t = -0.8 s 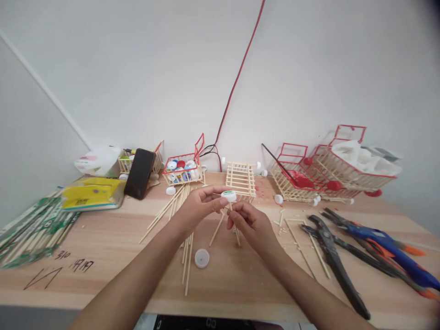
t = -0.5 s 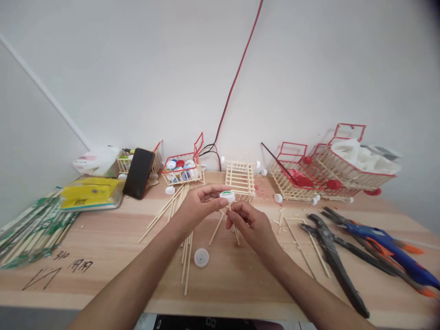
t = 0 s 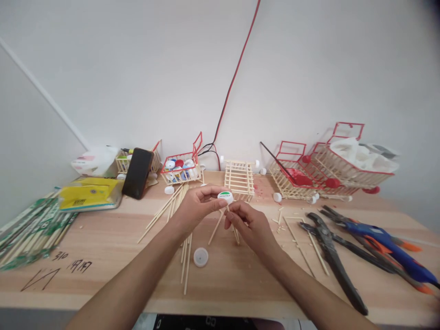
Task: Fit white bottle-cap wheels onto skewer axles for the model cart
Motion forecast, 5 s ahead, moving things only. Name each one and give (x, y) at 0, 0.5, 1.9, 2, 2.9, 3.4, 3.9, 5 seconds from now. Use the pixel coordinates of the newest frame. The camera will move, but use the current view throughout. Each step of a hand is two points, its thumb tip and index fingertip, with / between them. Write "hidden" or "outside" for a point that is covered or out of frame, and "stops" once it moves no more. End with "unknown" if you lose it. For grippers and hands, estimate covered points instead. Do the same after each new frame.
left hand: (229, 202)/(229, 194) (217, 187)/(221, 179) (227, 200)/(229, 191) (226, 201)/(230, 191) (220, 196)/(223, 176) (223, 194)/(225, 179) (229, 199)/(225, 176) (230, 199)/(228, 186)

